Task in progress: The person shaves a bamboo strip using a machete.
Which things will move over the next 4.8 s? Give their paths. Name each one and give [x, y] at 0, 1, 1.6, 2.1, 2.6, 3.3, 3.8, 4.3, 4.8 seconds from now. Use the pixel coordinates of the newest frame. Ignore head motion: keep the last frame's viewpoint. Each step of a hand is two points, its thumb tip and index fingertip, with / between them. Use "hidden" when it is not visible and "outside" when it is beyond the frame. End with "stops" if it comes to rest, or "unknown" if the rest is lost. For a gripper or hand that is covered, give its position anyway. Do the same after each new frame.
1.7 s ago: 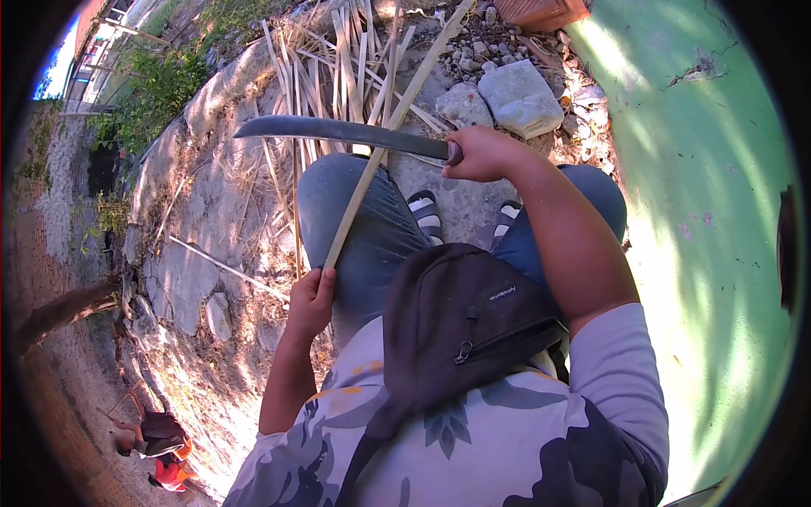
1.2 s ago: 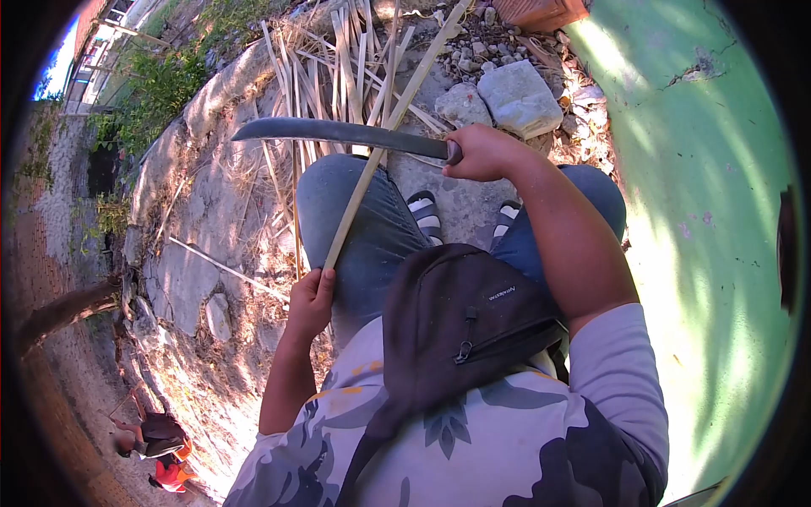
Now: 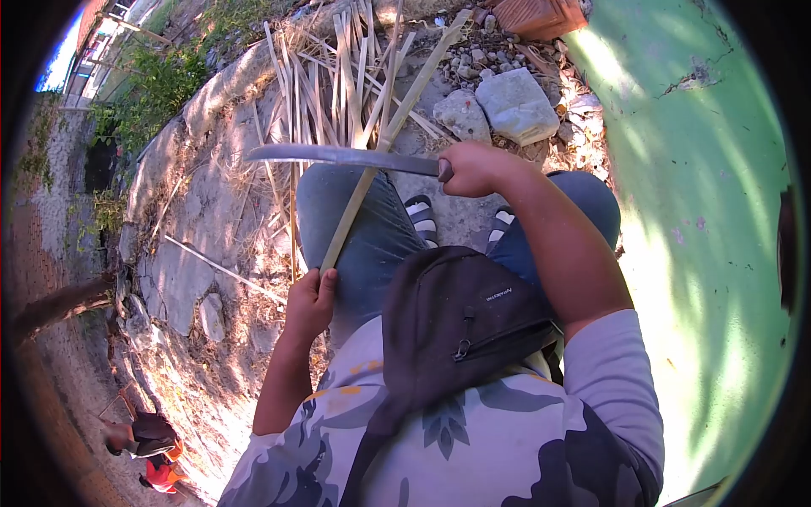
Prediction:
machete: [355, 157] [369, 128] [379, 79] [372, 138] [388, 142] [347, 152] [359, 128] [366, 112] [370, 107]
long bamboo strip: [381, 148] [381, 148] [381, 137] [394, 147] [408, 154] [385, 143] [383, 146] [381, 142] [381, 137]
left hand: [333, 270]/[326, 291] [334, 271]/[325, 291] [332, 277]/[326, 296] [332, 290]/[329, 301] [339, 294]/[330, 307] [333, 280]/[321, 296] stops
right hand: [453, 186]/[447, 178] [455, 176]/[451, 172] [460, 141]/[469, 130] [477, 161]/[487, 147] [494, 170]/[502, 159] [448, 171]/[446, 162] [454, 166]/[454, 153] [458, 158]/[460, 152] [461, 152]/[463, 147]

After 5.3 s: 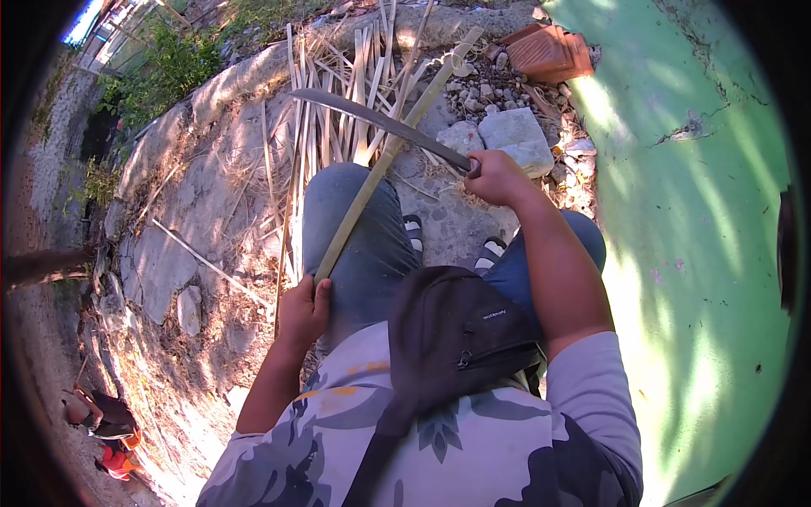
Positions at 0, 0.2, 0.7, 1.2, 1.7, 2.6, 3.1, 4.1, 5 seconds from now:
machete: [390, 124] [374, 138] [409, 97] [374, 157] [374, 149] [359, 183] [395, 116] stops
right hand: [467, 178]/[467, 174] [462, 187]/[462, 180] [472, 170]/[472, 165] [463, 189]/[464, 180] [465, 188]/[463, 180] [457, 198]/[455, 191] [465, 183]/[469, 174] stops

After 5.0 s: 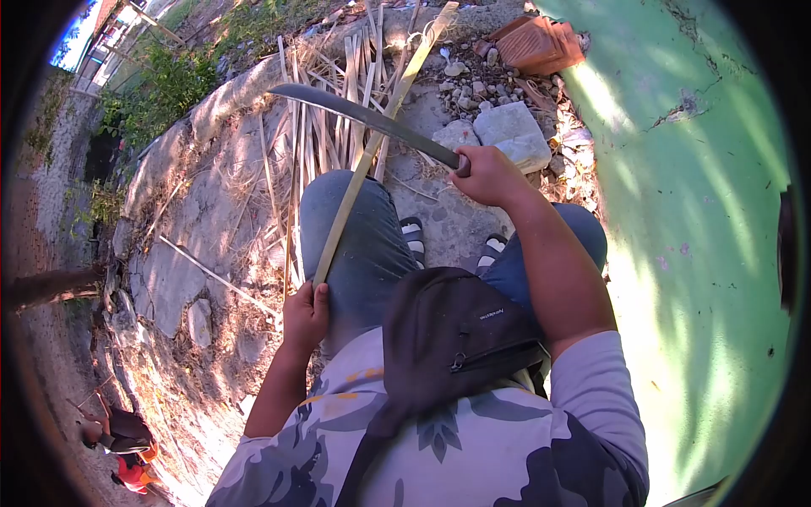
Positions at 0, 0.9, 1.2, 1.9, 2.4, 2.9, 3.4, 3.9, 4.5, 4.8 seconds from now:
machete: [376, 120] [375, 149] [361, 173] [371, 164] [361, 181] [360, 182] [356, 198] [382, 123] [388, 111] [355, 192]
long bamboo strip: [374, 144] [379, 162] [380, 161] [379, 164] [378, 162] stops
right hand: [453, 178]/[457, 168] [464, 186]/[461, 182] [455, 199]/[454, 192] [462, 195]/[459, 192] [457, 192]/[457, 189] [456, 193]/[455, 190] [454, 196]/[453, 191] [461, 175]/[463, 169] [462, 172]/[463, 163] [454, 192]/[454, 185]

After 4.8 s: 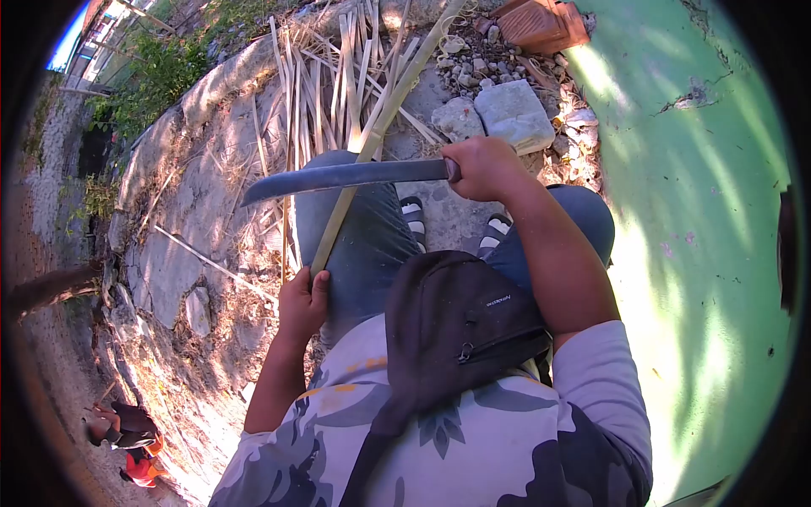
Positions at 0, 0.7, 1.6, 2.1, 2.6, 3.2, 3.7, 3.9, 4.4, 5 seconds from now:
machete: [354, 174] [357, 154] [374, 106] [373, 104] [372, 104] [372, 103] [373, 104] [374, 103] [355, 150] [378, 110]
right hand: [459, 172]/[458, 165] [462, 165]/[458, 158] [460, 160]/[463, 151] [458, 162]/[462, 152] [455, 163]/[461, 151] [454, 164]/[461, 152] [453, 163]/[460, 151] [459, 159]/[466, 146] [455, 170]/[454, 165] [465, 161]/[462, 156]

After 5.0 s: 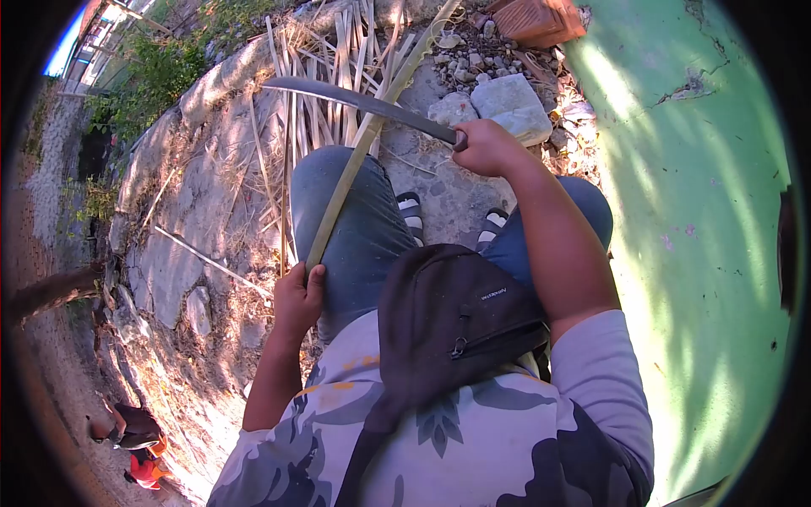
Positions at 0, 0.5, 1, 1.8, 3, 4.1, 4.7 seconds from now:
machete: [371, 105] [348, 159] [362, 114] stops
right hand: [459, 154]/[457, 149] [453, 170]/[448, 163] [452, 163]/[458, 153] [451, 161]/[454, 149] [447, 163]/[453, 149] stops

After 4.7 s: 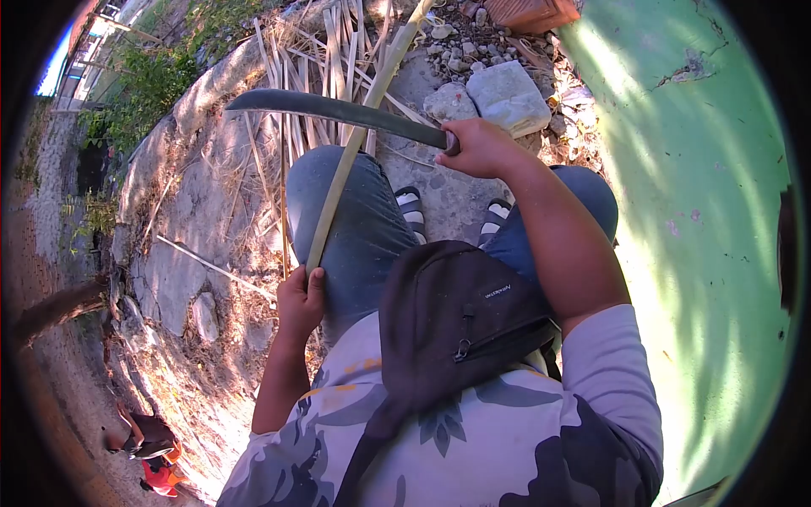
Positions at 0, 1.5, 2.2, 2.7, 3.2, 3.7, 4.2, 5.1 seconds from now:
machete: [350, 113] [359, 118] [380, 77] [364, 101] [355, 132] [352, 132] [352, 125] [343, 159]
long bamboo strip: [356, 137] [369, 141] [374, 134] [374, 132] [381, 133] stops
right hand: [440, 161]/[445, 144] [456, 156]/[455, 152] [455, 149]/[457, 139] [453, 152]/[456, 142] [454, 157]/[457, 144] [444, 158]/[459, 145] [451, 150]/[454, 141] [447, 165]/[445, 158]

